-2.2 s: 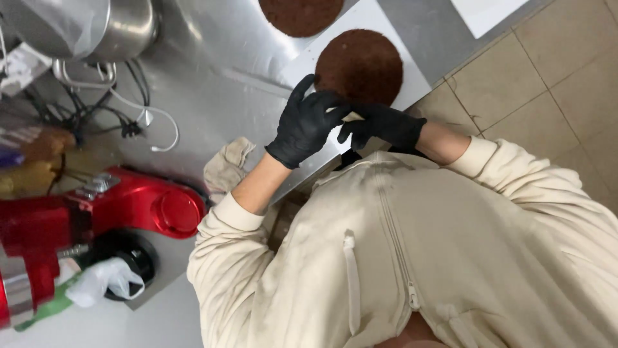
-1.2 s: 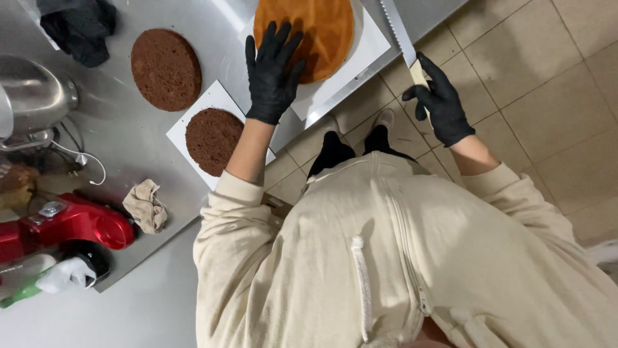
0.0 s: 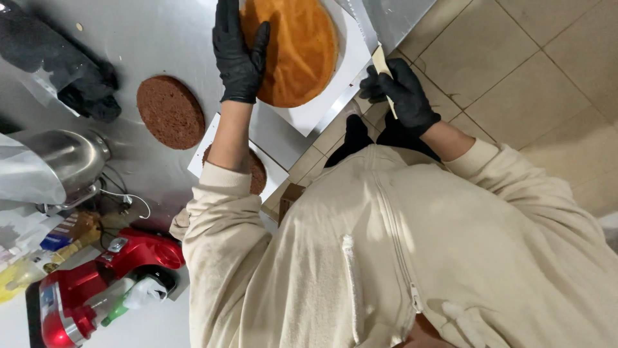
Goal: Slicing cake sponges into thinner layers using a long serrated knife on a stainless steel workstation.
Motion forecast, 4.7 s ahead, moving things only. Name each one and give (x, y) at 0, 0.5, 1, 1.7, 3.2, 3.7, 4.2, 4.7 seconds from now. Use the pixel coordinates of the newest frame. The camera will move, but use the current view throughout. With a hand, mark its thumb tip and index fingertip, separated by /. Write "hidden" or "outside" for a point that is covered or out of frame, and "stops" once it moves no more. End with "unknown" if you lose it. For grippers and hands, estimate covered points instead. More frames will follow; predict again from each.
long serrated knife: (373, 43) (366, 44) (365, 47) (316, 103) (320, 91) (314, 90) (395, 32) (387, 54)
left hand: (266, 27)/outside (260, 26)/(249, 9) (262, 31)/(249, 13) (263, 31)/(247, 9) (282, 111)/(227, 50) (280, 100)/(226, 51) (256, 93)/(234, 51) (319, 81)/(319, 37)
right hand: (380, 77)/(373, 67) (366, 76)/(360, 60) (360, 77)/(356, 68) (344, 91)/(350, 72) (346, 59)/(340, 45) (333, 78)/(332, 46) (380, 70)/(400, 41) (408, 100)/(406, 71)

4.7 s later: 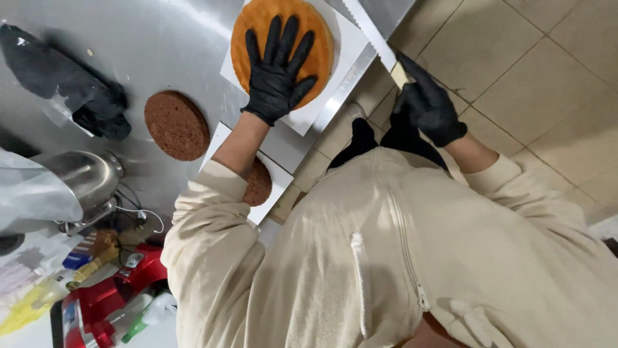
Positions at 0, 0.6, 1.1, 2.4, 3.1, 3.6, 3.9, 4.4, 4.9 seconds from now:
long serrated knife: (380, 46) (355, 57) (351, 56) (339, 57) (346, 75) (345, 45) (366, 66) (356, 83) (355, 52)
round vanilla sponge cake: (282, 52) (285, 54) (284, 54) (283, 56) (282, 60) (288, 59) (296, 57) (298, 62) (286, 54)
large white square cake board: (292, 58) (292, 58) (292, 58) (292, 58) (284, 58) (292, 60) (301, 60) (310, 60) (292, 51)
left hand: (316, 81)/(312, 37) (318, 79)/(313, 35) (317, 72)/(310, 27) (315, 75)/(310, 30) (310, 55)/(290, 18) (309, 63)/(295, 18) (320, 69)/(306, 26) (321, 57)/(291, 25) (316, 68)/(303, 22)
right hand: (406, 91)/(401, 62) (377, 99)/(371, 71) (371, 103)/(367, 72) (350, 94)/(349, 63) (363, 115)/(359, 82) (370, 69)/(357, 41) (390, 110)/(380, 83) (375, 119)/(368, 93) (392, 83)/(376, 55)

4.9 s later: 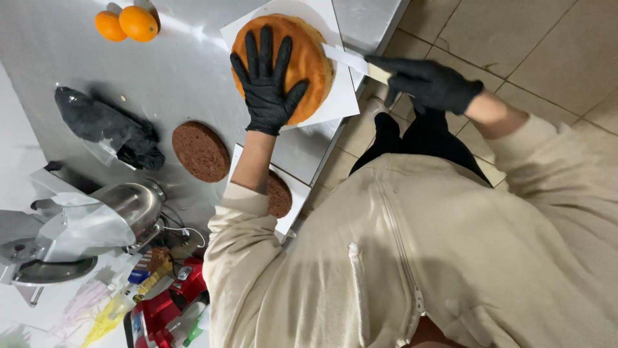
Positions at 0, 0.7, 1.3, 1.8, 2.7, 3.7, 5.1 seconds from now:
long serrated knife: (346, 59) (352, 84) (338, 53) (342, 51) (341, 83) (335, 95) (313, 118)
round vanilla sponge cake: (282, 70) (296, 68) (282, 61) (294, 67) (283, 75) stops
large white square cake board: (290, 64) (311, 67) (293, 56) (302, 64) (295, 74) (290, 72) (290, 72)
left hand: (310, 80)/(289, 38) (319, 63)/(282, 42) (304, 60)/(276, 23) (304, 67)/(271, 50) (305, 69)/(275, 42) (303, 77)/(271, 52) (250, 87)/(234, 72)
right hand: (388, 84)/(369, 58) (376, 124)/(368, 95) (385, 90)/(370, 63) (381, 85)/(365, 57) (379, 120)/(365, 95) (361, 127)/(351, 99) (338, 145)/(326, 117)

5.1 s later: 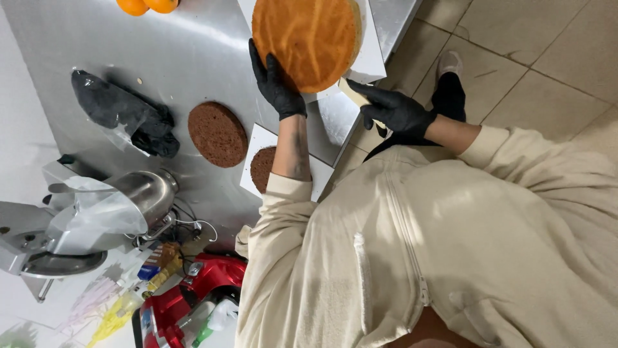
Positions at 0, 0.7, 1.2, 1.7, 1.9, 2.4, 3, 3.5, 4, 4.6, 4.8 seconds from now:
long serrated knife: (339, 83) (323, 96) (334, 110) (394, 9) (400, 7) outside outside (399, 2) (378, 19) (370, 15) (368, 11)
round vanilla sponge cake: (306, 39) (307, 37) (305, 31) (305, 31) (303, 30) (306, 31) (306, 31) (306, 31) (308, 26) stops
thin vanilla sponge layer: hidden hidden hidden hidden hidden (220, 31) (199, 50) (204, 45) stops
left hand: (270, 53)/(252, 39) (269, 52)/(247, 42) (228, 90)/(212, 73) (349, 72)/(325, 12) (347, 78)/(327, 19) (206, 43)/(197, 27) (162, 61)/(172, 51) (267, 41)/(246, 12) (340, 50)/(336, 1) stops
right hand: (365, 112)/(353, 82) (360, 127)/(342, 100) (397, 131)/(372, 115) (433, 64)/(426, 52) (439, 60)/(431, 50) (446, 50)/(433, 42) (452, 47)/(443, 35) (432, 59)/(428, 25) (412, 70)/(404, 40) (394, 67)/(388, 30) (391, 63)/(388, 24)

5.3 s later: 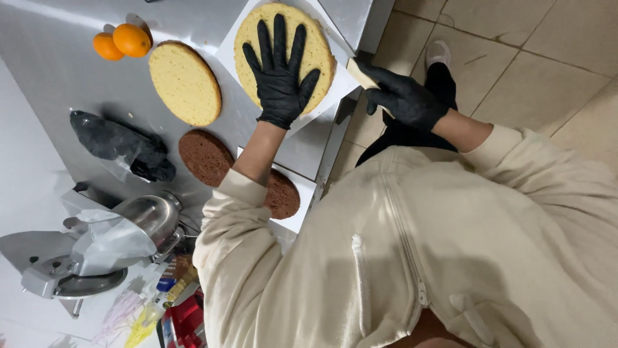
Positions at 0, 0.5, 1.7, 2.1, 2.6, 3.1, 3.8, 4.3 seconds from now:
long serrated knife: (340, 50) (345, 58) (364, 75) (353, 42) (349, 56) (348, 49) (359, 59) (350, 63)
round vanilla sponge cake: (284, 59) (286, 52) (297, 45) (298, 41) (295, 42) (295, 37) (302, 41) (296, 42)
large white square cake board: (289, 60) (298, 54) (302, 47) (310, 44) (312, 44) (303, 37) (314, 42) (312, 41)
left hand: (319, 71)/(303, 29) (318, 48)/(292, 13) (326, 37)/(292, 3) (318, 40)/(285, 3) (330, 39)/(299, 3) (318, 27)/(282, 5) (328, 33)/(296, 3) (318, 27)/(280, 6)
right hand: (370, 99)/(360, 68) (371, 102)/(363, 67) (390, 116)/(383, 86) (380, 77)/(368, 41) (376, 100)/(369, 63) (372, 90)/(364, 52) (384, 112)/(384, 93) (371, 107)/(367, 70)

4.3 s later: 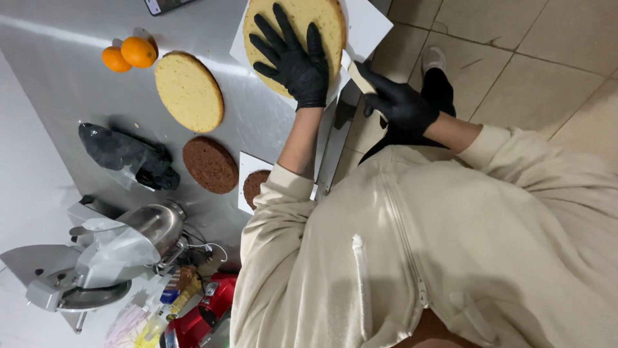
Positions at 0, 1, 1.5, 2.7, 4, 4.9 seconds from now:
long serrated knife: (346, 60) (357, 63) (345, 37) (354, 67) (340, 79) (328, 99)
round vanilla sponge cake: (294, 43) (295, 37) (286, 31) (298, 50) (300, 45) (304, 48)
large white square cake board: (309, 42) (301, 37) (296, 33) (310, 46) (306, 45) (308, 50)
left hand: (313, 27)/(276, 7) (304, 25)/(268, 4) (286, 5)/outside (317, 42)/(270, 4) (309, 47)/(265, 22) (272, 57)/(248, 36)
right hand: (368, 101)/(363, 66) (386, 111)/(377, 79) (383, 85)/(372, 52) (385, 113)/(374, 81) (362, 111)/(351, 76) (358, 134)/(345, 103)

